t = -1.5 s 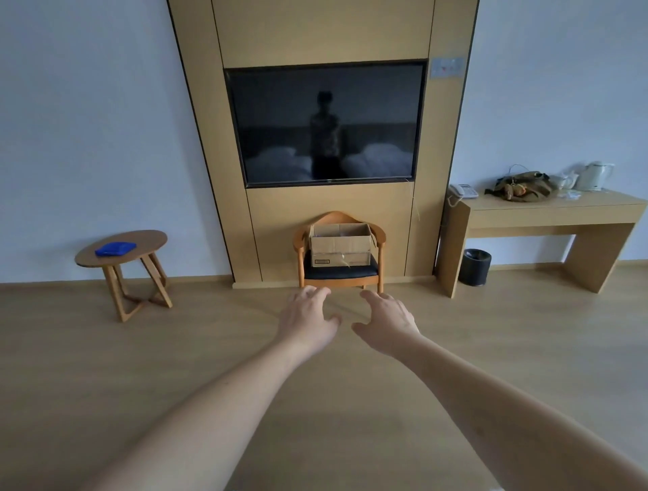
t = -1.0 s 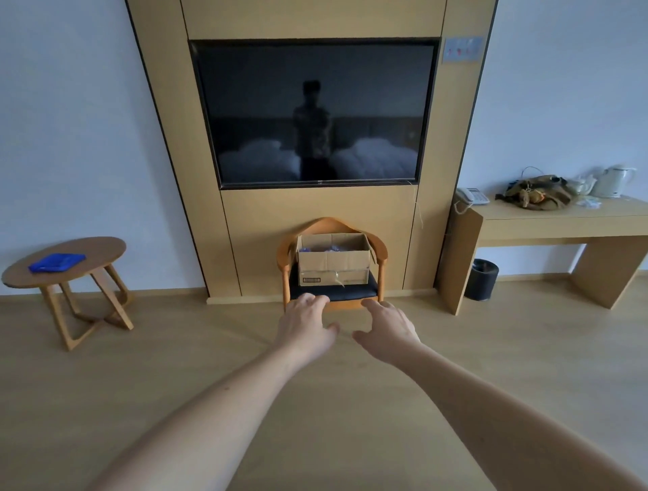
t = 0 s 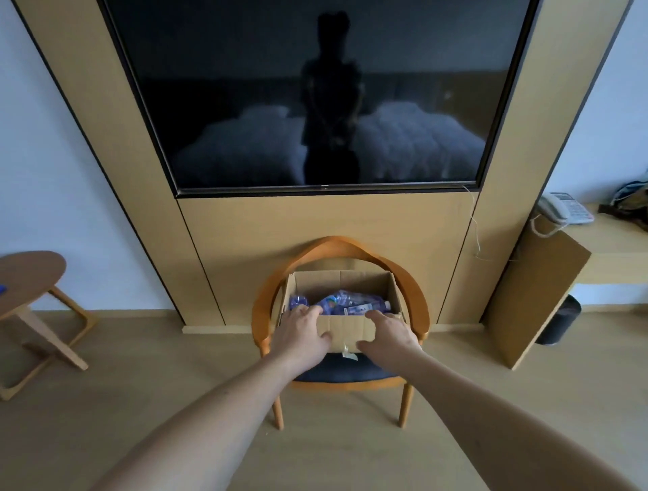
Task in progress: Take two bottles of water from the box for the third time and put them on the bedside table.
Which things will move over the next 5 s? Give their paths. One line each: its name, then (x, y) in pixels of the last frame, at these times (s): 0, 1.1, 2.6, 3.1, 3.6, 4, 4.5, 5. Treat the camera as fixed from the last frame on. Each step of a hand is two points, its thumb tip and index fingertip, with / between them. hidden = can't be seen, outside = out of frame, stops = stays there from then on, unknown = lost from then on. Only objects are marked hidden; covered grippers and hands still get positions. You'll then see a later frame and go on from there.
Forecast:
white-capped water bottle: hidden (347, 315) (347, 315) (353, 316) (335, 285) (337, 224) (359, 184) (435, 211)
white-capped water bottle: hidden (354, 312) (354, 312) (357, 308) (365, 283) (365, 238) (385, 209) (466, 252)
left hand: (333, 331)/(323, 310) (320, 289)/(314, 285) (322, 303)/(319, 302) (346, 315)/(346, 309) (326, 289)/(321, 285) (339, 233)/(340, 232) (372, 174)/(370, 189) (456, 205)/(454, 217)
right hand: (357, 340)/(364, 312) (346, 291)/(351, 285) (351, 303)/(349, 291) (352, 302)/(352, 289) (354, 268)/(359, 264) (361, 215)/(359, 220) (371, 180)/(378, 195) (449, 213)/(462, 226)

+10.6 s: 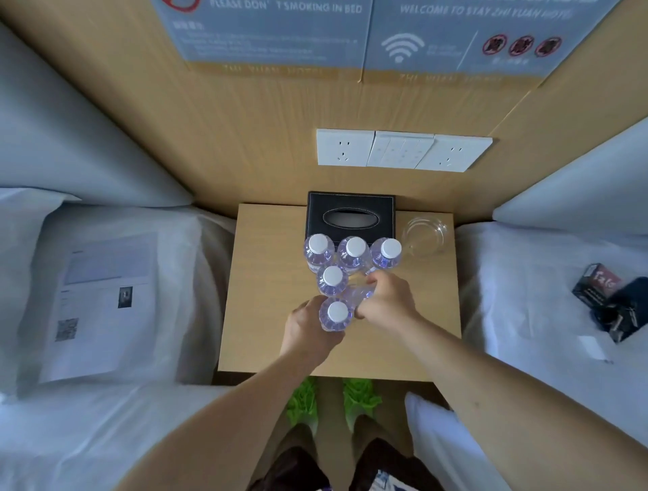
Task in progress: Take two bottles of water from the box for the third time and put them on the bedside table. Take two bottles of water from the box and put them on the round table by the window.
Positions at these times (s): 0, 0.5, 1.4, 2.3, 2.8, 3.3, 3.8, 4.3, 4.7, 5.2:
white-capped water bottle: (335, 315) (337, 314) (348, 310) (345, 309) (345, 309) (345, 309) hidden hidden hidden hidden
left hand: (340, 334)/(333, 307) (340, 327)/(328, 307) (359, 329)/(330, 301) (341, 336)/(325, 302) (343, 231)/(325, 200) outside unknown
right hand: (360, 311)/(361, 284) (352, 292)/(359, 271) (392, 280)/(405, 258) (382, 257)/(399, 241) (399, 218)/(416, 184) outside unknown

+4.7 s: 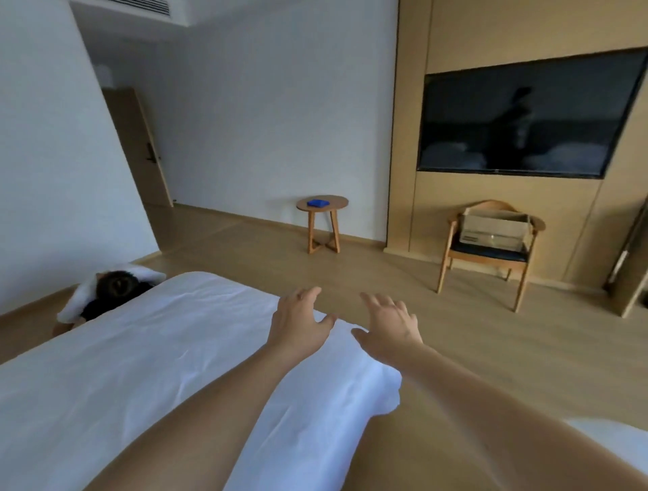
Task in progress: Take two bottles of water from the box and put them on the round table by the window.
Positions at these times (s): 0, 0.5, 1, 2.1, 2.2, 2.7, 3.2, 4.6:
blue-capped Ganten water bottle: hidden hidden hidden (473, 181) (473, 181) hidden hidden (464, 229)
left hand: (333, 312)/(317, 288) (427, 246)/(420, 232) (468, 225)/(464, 213) (485, 184)/(483, 178) (486, 184)/(484, 179) (493, 187)/(490, 185) (490, 200)/(486, 199) (475, 227)/(470, 229)
right hand: (354, 326)/(362, 293) (436, 256)/(451, 235) (475, 234)/(489, 218) (490, 187)/(497, 180) (491, 187)/(498, 181) (504, 189)/(510, 184) (501, 201)/(505, 201) (475, 224)/(476, 230)

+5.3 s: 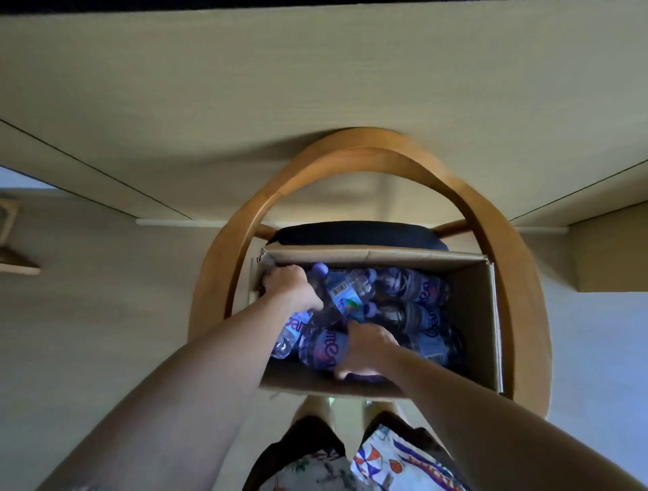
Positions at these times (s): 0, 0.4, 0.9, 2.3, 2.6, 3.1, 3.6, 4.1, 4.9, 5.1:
blue-capped Ganten water bottle: (297, 316) (322, 308) (428, 185) hidden hidden hidden hidden hidden hidden hidden
blue-capped Ganten water bottle: (344, 353) (396, 330) (511, 218) hidden hidden hidden hidden hidden hidden hidden
left hand: (318, 310)/(295, 292) (353, 311)/(327, 281) (487, 197)/(462, 146) unknown
right hand: (334, 374)/(350, 337) (364, 336)/(392, 320) (491, 196)/(475, 212) unknown

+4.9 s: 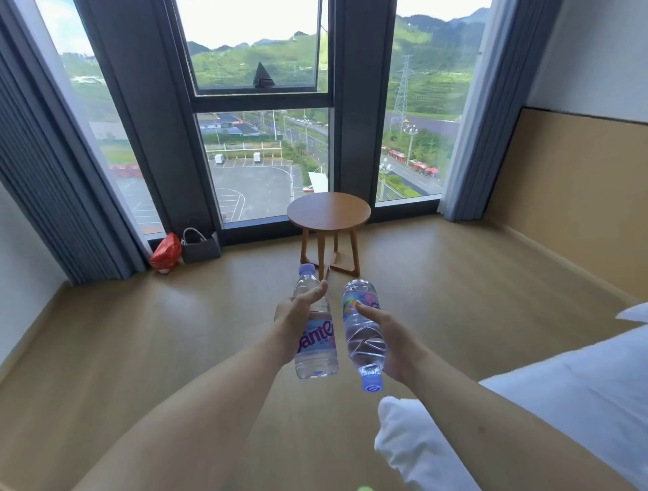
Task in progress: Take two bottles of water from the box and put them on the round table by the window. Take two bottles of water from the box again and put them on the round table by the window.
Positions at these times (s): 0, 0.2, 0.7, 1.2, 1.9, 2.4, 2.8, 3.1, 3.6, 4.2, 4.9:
blue-capped Ganten water bottle: (315, 325) (312, 284) (315, 234) (320, 213) (317, 201) (311, 210) (308, 212) stops
blue-capped Ganten water bottle: (364, 333) (355, 293) (346, 239) (345, 214) (342, 207) (334, 210) (327, 211) (324, 212) stops
left hand: (331, 284)/(321, 302) (328, 243)/(318, 257) (327, 185)/(323, 201) (325, 170)/(324, 184) (325, 162)/(322, 170) (317, 178)/(310, 178) (309, 184)/(307, 181) (309, 186)/(307, 183) (312, 189)/(310, 186) (314, 186)/(307, 182) (290, 161)/(278, 158)
right hand: (350, 308)/(345, 326) (343, 262)/(339, 277) (338, 202)/(335, 212) (331, 185)/(334, 190) (335, 178)/(341, 183) (329, 182)/(331, 181) (321, 184)/(324, 183) (321, 185)/(319, 184) (322, 185)/(317, 185) (319, 184)/(318, 180) (292, 160)/(286, 154)

